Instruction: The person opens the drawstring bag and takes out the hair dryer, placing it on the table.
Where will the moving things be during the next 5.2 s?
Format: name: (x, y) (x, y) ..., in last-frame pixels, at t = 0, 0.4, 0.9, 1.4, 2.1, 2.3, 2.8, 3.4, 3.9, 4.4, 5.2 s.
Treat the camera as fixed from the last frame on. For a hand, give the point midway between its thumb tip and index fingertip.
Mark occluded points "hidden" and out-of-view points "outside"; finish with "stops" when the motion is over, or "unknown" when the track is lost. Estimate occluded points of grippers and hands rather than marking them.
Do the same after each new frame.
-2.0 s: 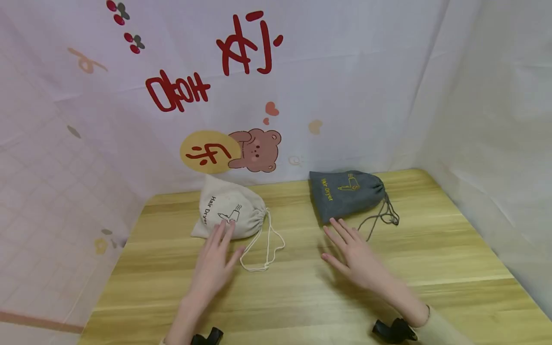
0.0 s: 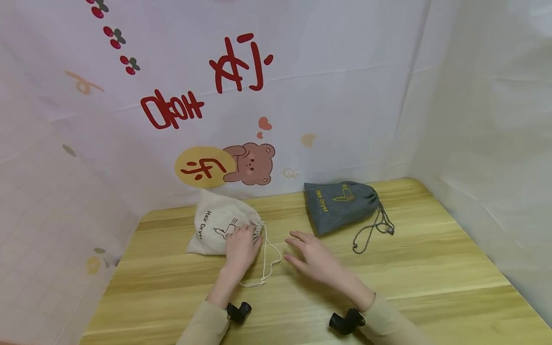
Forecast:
cream drawstring bag: (225, 224) (226, 223) (229, 222) (237, 224) (243, 225) (247, 227) (256, 229) stops
left hand: (259, 234) (254, 242) (255, 244) (262, 248) (264, 262) (268, 264) (275, 264) (274, 259) (273, 255) (269, 254) (264, 249)
right hand: (286, 249) (281, 244) (276, 241) (273, 240) (275, 257) (280, 259) stops

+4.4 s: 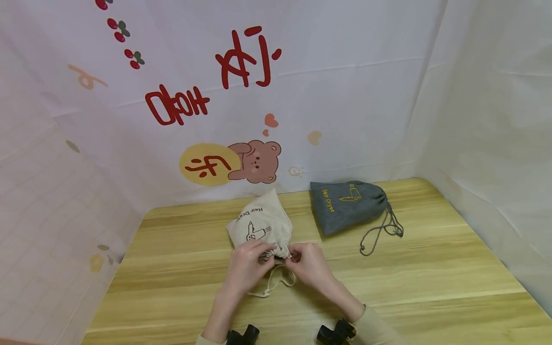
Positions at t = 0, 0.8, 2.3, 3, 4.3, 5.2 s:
left hand: (275, 254) (270, 249) (261, 240) (262, 240) (262, 240) (247, 238)
right hand: (287, 263) (288, 262) (290, 258) (286, 264) (292, 254) (300, 257)

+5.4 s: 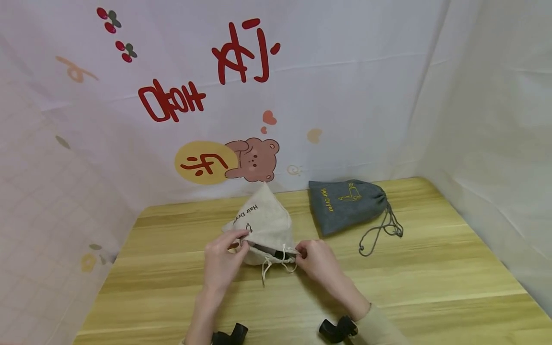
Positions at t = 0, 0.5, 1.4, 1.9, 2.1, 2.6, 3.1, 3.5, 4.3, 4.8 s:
white hair dryer with black cord: (278, 254) (278, 254) (278, 254) (278, 254) (278, 254) (278, 254) (278, 254) (292, 267) (288, 268) (288, 269)
left hand: (246, 238) (269, 253) (263, 246) (270, 251) (269, 251) (263, 246) (259, 239) (264, 243) stops
right hand: (299, 258) (303, 260) (303, 260) (296, 263) (295, 262) (290, 262) (284, 256) stops

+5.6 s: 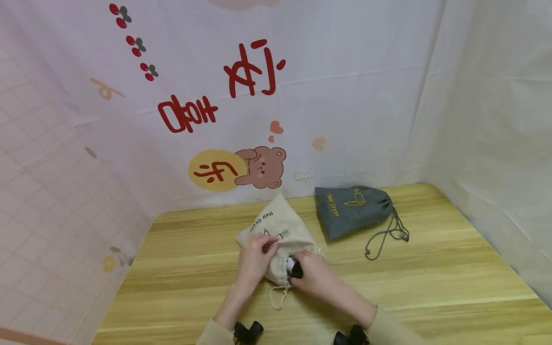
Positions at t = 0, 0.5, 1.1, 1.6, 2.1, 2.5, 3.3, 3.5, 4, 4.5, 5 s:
cream drawstring bag: (279, 239) (279, 240) (280, 241) (282, 245) (284, 248) (282, 254) stops
white hair dryer with black cord: (293, 266) (293, 268) (291, 269) (296, 261) (304, 265) (304, 263) (311, 266) (313, 266) (314, 264) (310, 260) (312, 258)
left hand: (280, 245) (283, 245) (291, 240) (291, 234) (305, 241) (303, 237) (309, 243) (308, 242) (307, 243) (309, 237) (314, 240)
right hand: (292, 272) (292, 272) (291, 273) (290, 279) (292, 282) (293, 288) (294, 296) (298, 295) stops

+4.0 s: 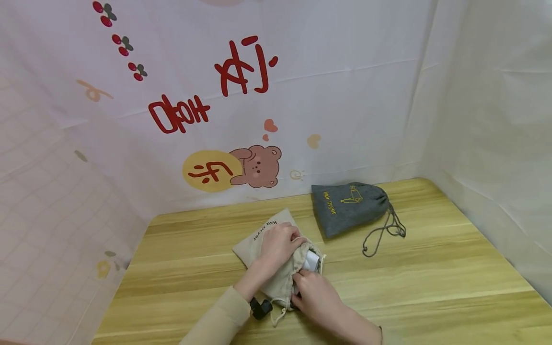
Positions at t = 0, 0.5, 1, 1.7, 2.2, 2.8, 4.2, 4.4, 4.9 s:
cream drawstring bag: (278, 256) (278, 256) (281, 256) (281, 251) (279, 242) (279, 242) (280, 236) stops
white hair dryer with black cord: (309, 265) (306, 263) (308, 262) (312, 258) (304, 257) (301, 256) (307, 254) (306, 255) (305, 259)
left hand: (304, 242) (306, 236) (311, 239) (304, 230) (281, 247) (281, 244) (277, 251) (273, 249) (269, 241)
right hand: (297, 294) (295, 293) (295, 291) (300, 286) (291, 280) (292, 280) (297, 276) (297, 276) (298, 280)

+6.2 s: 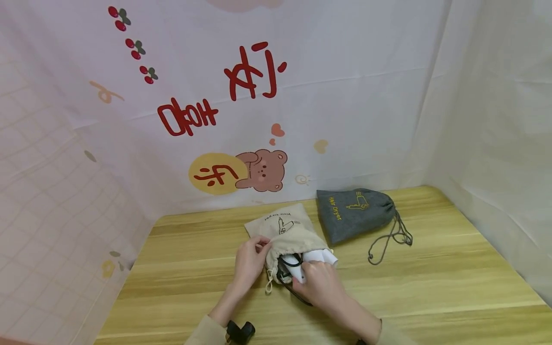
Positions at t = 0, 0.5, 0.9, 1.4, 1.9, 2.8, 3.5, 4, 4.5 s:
right hand: (301, 281) (301, 286) (300, 281) (301, 288) (301, 290) (299, 289) (300, 293) (300, 288) (302, 286)

